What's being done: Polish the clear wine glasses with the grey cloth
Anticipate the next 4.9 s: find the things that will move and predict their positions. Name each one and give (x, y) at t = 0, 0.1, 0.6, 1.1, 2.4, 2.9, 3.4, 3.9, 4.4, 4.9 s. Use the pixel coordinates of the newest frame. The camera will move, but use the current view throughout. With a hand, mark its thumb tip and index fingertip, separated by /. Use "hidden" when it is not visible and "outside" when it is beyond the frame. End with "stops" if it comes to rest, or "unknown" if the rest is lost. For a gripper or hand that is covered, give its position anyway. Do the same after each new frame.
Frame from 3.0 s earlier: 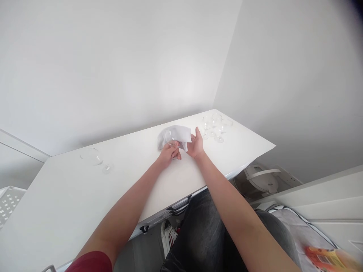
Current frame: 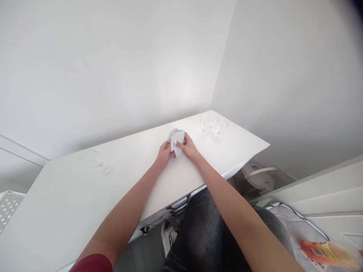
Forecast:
grey cloth: (177, 140) (180, 141) (183, 143) (186, 140) (171, 155) (177, 142) (184, 139) (183, 146) (182, 140) (185, 141)
clear wine glass: (175, 142) (177, 143) (178, 143) (180, 144) (167, 145) (161, 141) (170, 141) stops
left hand: (175, 147)/(174, 146) (178, 149)/(176, 147) (179, 152)/(177, 150) (182, 150)/(175, 150) (166, 138)/(167, 137) (158, 138)/(155, 136) (176, 144)/(169, 137) (179, 150)/(174, 140) (176, 145)/(171, 139) (175, 144)/(171, 139)
right hand: (177, 142)/(179, 134) (177, 142)/(181, 133) (185, 137)/(186, 134) (190, 133)/(188, 135) (168, 151)/(171, 150) (181, 136)/(182, 136) (181, 139)/(184, 136) (187, 132)/(184, 138) (182, 136)/(182, 139) (180, 138)/(181, 142)

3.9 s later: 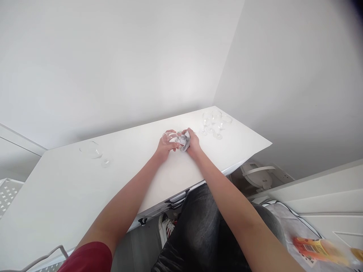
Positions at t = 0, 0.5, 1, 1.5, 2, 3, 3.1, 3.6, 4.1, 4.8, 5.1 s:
grey cloth: (184, 141) (184, 135) (186, 135) (182, 141) (180, 143) (172, 151) (172, 150) hidden hidden hidden hidden
clear wine glass: (173, 138) (171, 136) (171, 137) (169, 138) (163, 136) (168, 135) (168, 135) (168, 136) (174, 137) (210, 133) (211, 132)
left hand: (180, 144)/(175, 134) (177, 139)/(172, 133) (176, 138)/(172, 133) (174, 137)/(171, 133) (161, 129)/(163, 131) (174, 135)/(167, 127) (174, 135)/(167, 127) (174, 135)/(166, 126) (167, 131)/(166, 127) (164, 132)/(167, 136) (165, 132)/(168, 137)
right hand: (189, 127)/(185, 133) (183, 131)/(183, 134) (181, 133)/(182, 137) (179, 133)/(180, 137) (174, 138)/(179, 143) (170, 150)/(168, 150) (169, 151)/(167, 150) (171, 158)/(168, 148) (174, 162)/(173, 147) (209, 154)/(207, 143) (209, 152)/(209, 142)

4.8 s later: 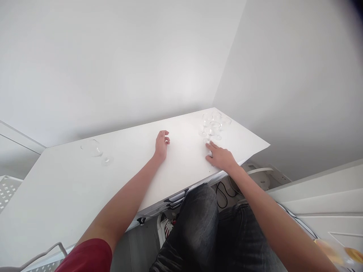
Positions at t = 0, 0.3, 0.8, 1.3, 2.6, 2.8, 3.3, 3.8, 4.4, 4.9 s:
grey cloth: hidden hidden hidden hidden (101, 163) (106, 157) (174, 144) (181, 137) (184, 132) (176, 132)
clear wine glass: (96, 150) (96, 150) (96, 150) (96, 150) (92, 150) (102, 146) (166, 133) (162, 133) stops
left hand: (164, 131)/(168, 136) (165, 132)/(168, 136) (166, 132)/(169, 137) (166, 132)/(169, 136) (155, 132)/(160, 134) (155, 132)/(160, 134) (160, 129)/(168, 129) (155, 128)/(160, 129) (151, 129)/(157, 129) (157, 129)/(161, 129)
right hand: (208, 154)/(207, 144) (209, 152)/(208, 143) (208, 152)/(208, 142) (209, 152)/(209, 142) (103, 163)/(88, 144) (109, 156)/(100, 149) (172, 133)/(177, 135) (183, 134)/(184, 126) (187, 129)/(188, 133) (176, 137)/(176, 136)

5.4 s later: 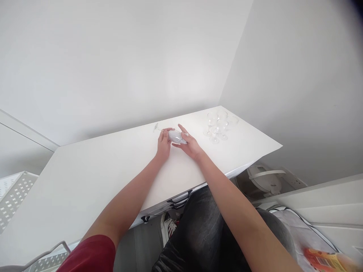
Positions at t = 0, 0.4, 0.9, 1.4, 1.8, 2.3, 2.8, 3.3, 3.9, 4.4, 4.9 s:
grey cloth: (177, 138) (176, 137) (179, 135) (177, 134) (177, 136) (182, 136) (189, 138) (192, 130) (183, 129) (183, 127) (190, 127)
clear wine glass: (171, 134) (171, 135) (173, 132) (172, 132) (172, 133) (176, 134) (188, 143) (186, 139) (179, 135) (183, 136) (186, 136)
left hand: (166, 130)/(172, 131) (165, 129)/(168, 131) (171, 132)/(169, 127) (173, 133)/(171, 126) (173, 132)/(172, 127) (178, 135)/(175, 129) (183, 138)/(187, 142) (187, 146)/(190, 142) (180, 136)/(183, 138) (181, 138)/(187, 144) (185, 140)/(185, 149)
right hand: (181, 133)/(178, 124) (182, 131)/(178, 125) (186, 130)/(182, 121) (183, 131)/(181, 122) (183, 132)/(180, 123) (187, 130)/(184, 124) (194, 127)/(193, 129) (204, 126)/(200, 127) (197, 126)/(190, 129) (190, 129)/(183, 132) (188, 130)/(189, 130)

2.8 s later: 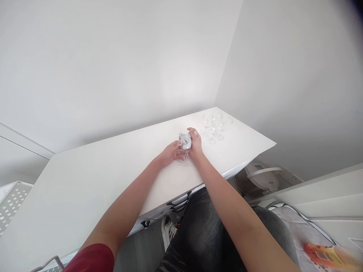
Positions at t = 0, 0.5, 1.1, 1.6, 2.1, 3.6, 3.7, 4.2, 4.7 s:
grey cloth: (185, 140) (189, 132) (180, 131) (179, 129) (186, 129) (181, 132) (182, 132) (188, 133) (184, 133)
clear wine glass: (185, 145) (183, 141) (176, 137) (179, 138) (183, 138) (179, 139) (180, 139) (184, 138) (182, 136)
left hand: (179, 140)/(184, 144) (183, 148)/(187, 144) (176, 138)/(180, 140) (178, 140)/(184, 146) (182, 142)/(182, 150) (179, 140)/(180, 148) (178, 139)/(178, 149) (185, 145)/(184, 145) (178, 139)/(182, 142)
right hand: (190, 129)/(190, 131) (200, 128)/(196, 128) (193, 128)/(186, 131) (186, 131)/(179, 134) (184, 132)/(185, 132) (178, 136)/(179, 136) unknown

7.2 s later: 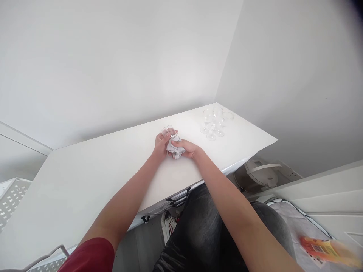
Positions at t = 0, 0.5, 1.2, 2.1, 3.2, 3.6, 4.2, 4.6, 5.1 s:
grey cloth: (175, 147) (173, 140) (174, 138) (184, 130) (181, 138) (177, 136) (184, 134) (170, 144) hidden
clear wine glass: (169, 136) (168, 133) (166, 131) (169, 133) (166, 133) (162, 134) (159, 132) (159, 132) (166, 133)
left hand: (170, 132)/(175, 133) (167, 131)/(170, 127) (166, 130)/(169, 126) (177, 137)/(166, 129) (170, 131)/(166, 127) (159, 127)/(163, 130) (158, 128)/(154, 127) (164, 129)/(156, 129) (172, 132)/(163, 129)
right hand: (171, 142)/(169, 146) (167, 141)/(170, 141) (172, 135)/(175, 139) (181, 128)/(182, 132) (181, 131)/(181, 135) (175, 134)/(178, 138) (183, 135)/(184, 136) (172, 148)/(166, 144) (172, 148)/(168, 147)

